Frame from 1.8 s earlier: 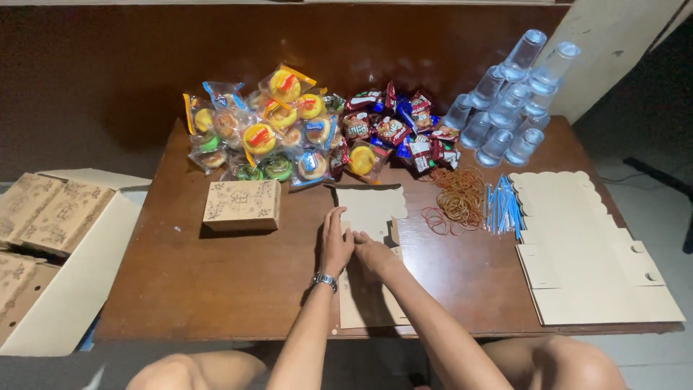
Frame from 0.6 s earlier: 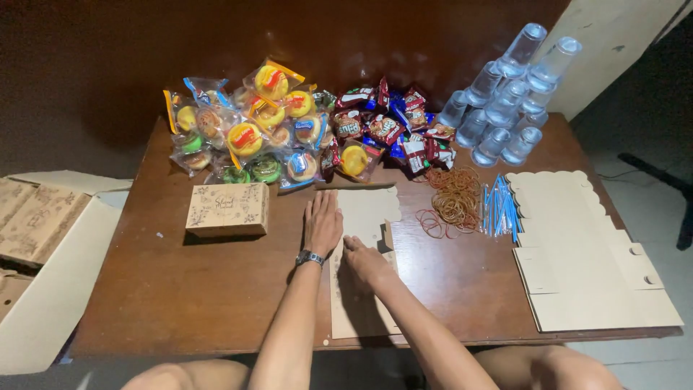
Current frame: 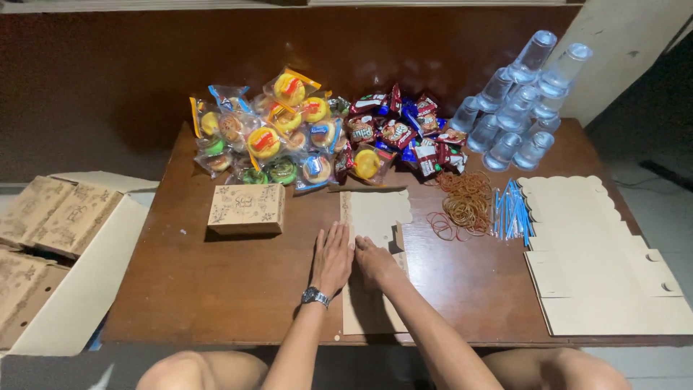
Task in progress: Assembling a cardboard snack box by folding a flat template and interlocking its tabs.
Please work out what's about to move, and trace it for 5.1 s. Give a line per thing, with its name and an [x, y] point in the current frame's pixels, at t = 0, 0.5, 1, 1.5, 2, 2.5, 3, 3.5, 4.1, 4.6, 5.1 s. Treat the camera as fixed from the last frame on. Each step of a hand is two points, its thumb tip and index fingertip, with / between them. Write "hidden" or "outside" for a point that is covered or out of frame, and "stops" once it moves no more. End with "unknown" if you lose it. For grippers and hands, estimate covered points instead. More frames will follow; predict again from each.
cardboard snack box template: [375, 260] [375, 261] [376, 261] [372, 266] [373, 271] [375, 281] stops
left hand: [353, 245]/[348, 226] [355, 225]/[349, 207] [367, 218]/[363, 204] [386, 239]/[378, 199] [383, 244]/[376, 209] [391, 236]/[379, 216] [391, 236]/[380, 216] [391, 238]/[392, 218] stops
right hand: [372, 278]/[354, 249] [371, 278]/[349, 248] [370, 290]/[352, 250] [363, 316]/[343, 258] [414, 237]/[418, 229] [407, 242]/[402, 234] [399, 250]/[399, 238] [399, 239]/[396, 224] [398, 237]/[395, 223] [408, 260]/[400, 247] [406, 264]/[401, 243]

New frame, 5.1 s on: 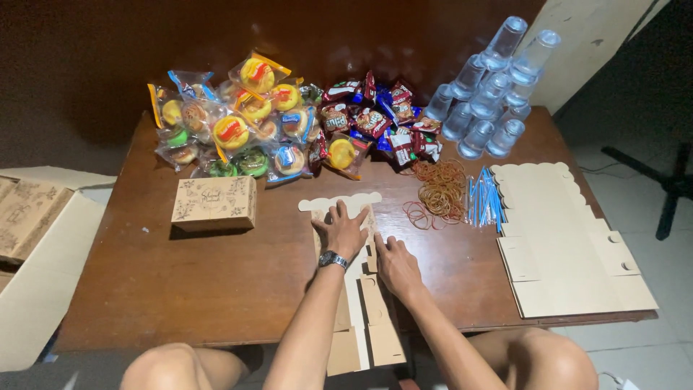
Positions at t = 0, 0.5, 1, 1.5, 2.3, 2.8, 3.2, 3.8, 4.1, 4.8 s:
left hand: [366, 229]/[366, 212] [366, 229]/[366, 209] [367, 230]/[362, 206] [367, 224]/[363, 207] [364, 230]/[363, 206] [365, 230]/[362, 207] [363, 230]/[361, 199] [365, 231]/[362, 205] [362, 231]/[363, 206] [307, 217]/[294, 204]
right hand: [383, 256]/[377, 234] [378, 228]/[374, 215] [382, 206]/[379, 197] [380, 207]/[378, 202] [379, 197]/[378, 191] [370, 205]/[367, 199] [369, 211]/[367, 205] [375, 220]/[369, 209] [370, 216]/[368, 205] [364, 210]/[368, 210]

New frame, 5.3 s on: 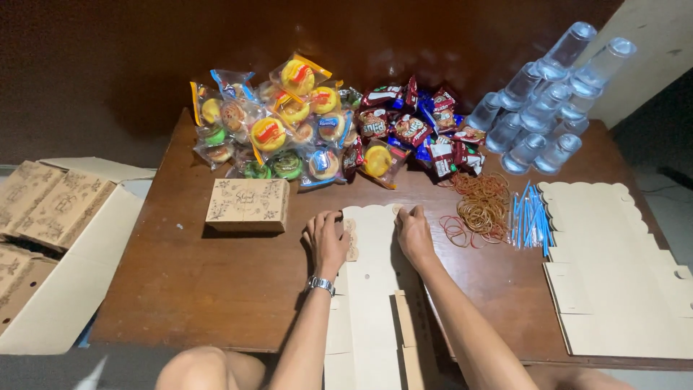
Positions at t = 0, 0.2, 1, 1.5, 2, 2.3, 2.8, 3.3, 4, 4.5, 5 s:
cardboard snack box template: [371, 288] [371, 288] [370, 288] [367, 289] [367, 289] [366, 289] [370, 302] [370, 299] [365, 276] [362, 284] [363, 282]
left hand: [346, 234]/[340, 215] [346, 233]/[343, 216] [347, 232]/[344, 215] [345, 230]/[343, 216] [346, 232]/[345, 216] [346, 233]/[344, 214] [332, 279]/[326, 260] [329, 338]/[304, 314] [321, 303]/[312, 287] [325, 329]/[311, 315] [322, 322]/[310, 307]
right hand: [397, 220]/[400, 222] [397, 220]/[400, 222] [397, 220]/[400, 221] [397, 222]/[401, 223] [397, 223]/[401, 221] [397, 223]/[406, 209] [418, 273]/[424, 256] [394, 344]/[416, 309] [428, 310]/[431, 290] [408, 332]/[432, 304] [411, 338]/[423, 307]

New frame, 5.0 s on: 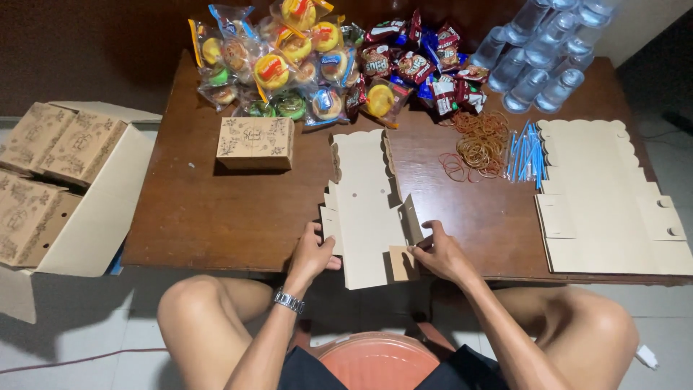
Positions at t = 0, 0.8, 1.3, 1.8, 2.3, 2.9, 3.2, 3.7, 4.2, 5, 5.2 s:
cardboard snack box template: [368, 207] [369, 206] [371, 205] [369, 207] [374, 209] [384, 203] stops
left hand: [331, 239]/[319, 229] [339, 289]/[338, 228] [353, 270]/[337, 227] [347, 236]/[340, 245] [352, 244]/[341, 243] [368, 237]/[355, 234] [366, 234]/[357, 231] [357, 241]/[352, 228] [361, 240]/[347, 229] [365, 240]/[355, 232] [365, 240]/[355, 233]
right hand: [411, 253]/[423, 228] [407, 279]/[410, 229] [404, 280]/[411, 229] [403, 245]/[417, 234] [418, 233]/[433, 226] [369, 249]/[369, 236] [368, 241]/[364, 233] [374, 241]/[366, 239] [369, 241]/[365, 235] stops

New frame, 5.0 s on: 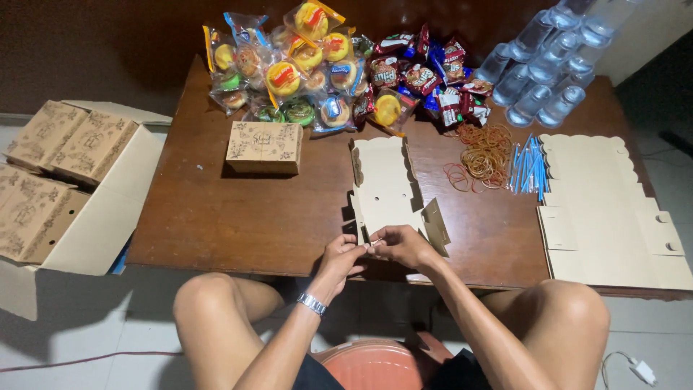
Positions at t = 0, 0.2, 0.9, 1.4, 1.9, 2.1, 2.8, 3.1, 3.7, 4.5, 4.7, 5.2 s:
cardboard snack box template: [390, 208] [389, 209] [391, 209] [391, 210] [391, 212] [390, 211] [383, 208] [381, 206] [368, 204] [372, 208] [368, 213] [362, 214]
left hand: [370, 247]/[360, 239] [370, 246]/[360, 239] [372, 250]/[362, 245] [371, 249]/[365, 244] [370, 249]/[362, 243] [370, 248]/[361, 242] [352, 240]/[349, 231] [407, 248]/[391, 246] [403, 252]/[406, 237] [411, 255]/[410, 234] stops
right hand: [373, 251]/[368, 243] [373, 249]/[367, 242] [378, 246]/[372, 238] [379, 247]/[369, 240] [372, 249]/[367, 240] [382, 240]/[376, 233] [425, 247]/[426, 246] [418, 247]/[416, 251] [417, 248]/[409, 250] [406, 248]/[407, 252] [405, 249]/[404, 254] [412, 246]/[406, 249]

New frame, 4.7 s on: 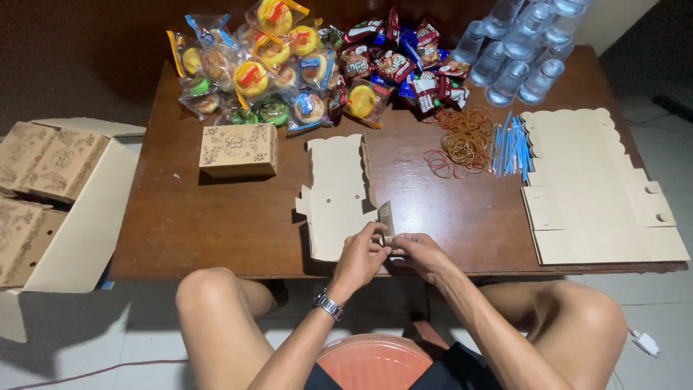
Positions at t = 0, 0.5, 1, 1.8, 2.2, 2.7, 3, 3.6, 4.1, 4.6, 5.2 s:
cardboard snack box template: [343, 208] [338, 210] [337, 210] [336, 207] [348, 211] [349, 209] [349, 208] [355, 215] stops
left hand: [389, 251]/[386, 228] [385, 249]/[382, 227] [385, 252]/[385, 227] [309, 224]/[293, 212] [315, 228]/[315, 206] [333, 224]/[327, 217] [333, 224]/[323, 221] [335, 218]/[312, 206] [335, 219]/[327, 213] [336, 219]/[316, 213] [326, 223]/[321, 225]
right hand: [385, 241]/[385, 246] [390, 238]/[386, 241] [382, 240]/[383, 239] [375, 219]/[382, 192] [387, 226]/[385, 189] [380, 232]/[373, 192] [376, 230]/[375, 205] [378, 220]/[394, 192] [381, 212]/[384, 207] [381, 207]/[387, 206] [387, 213]/[390, 189]

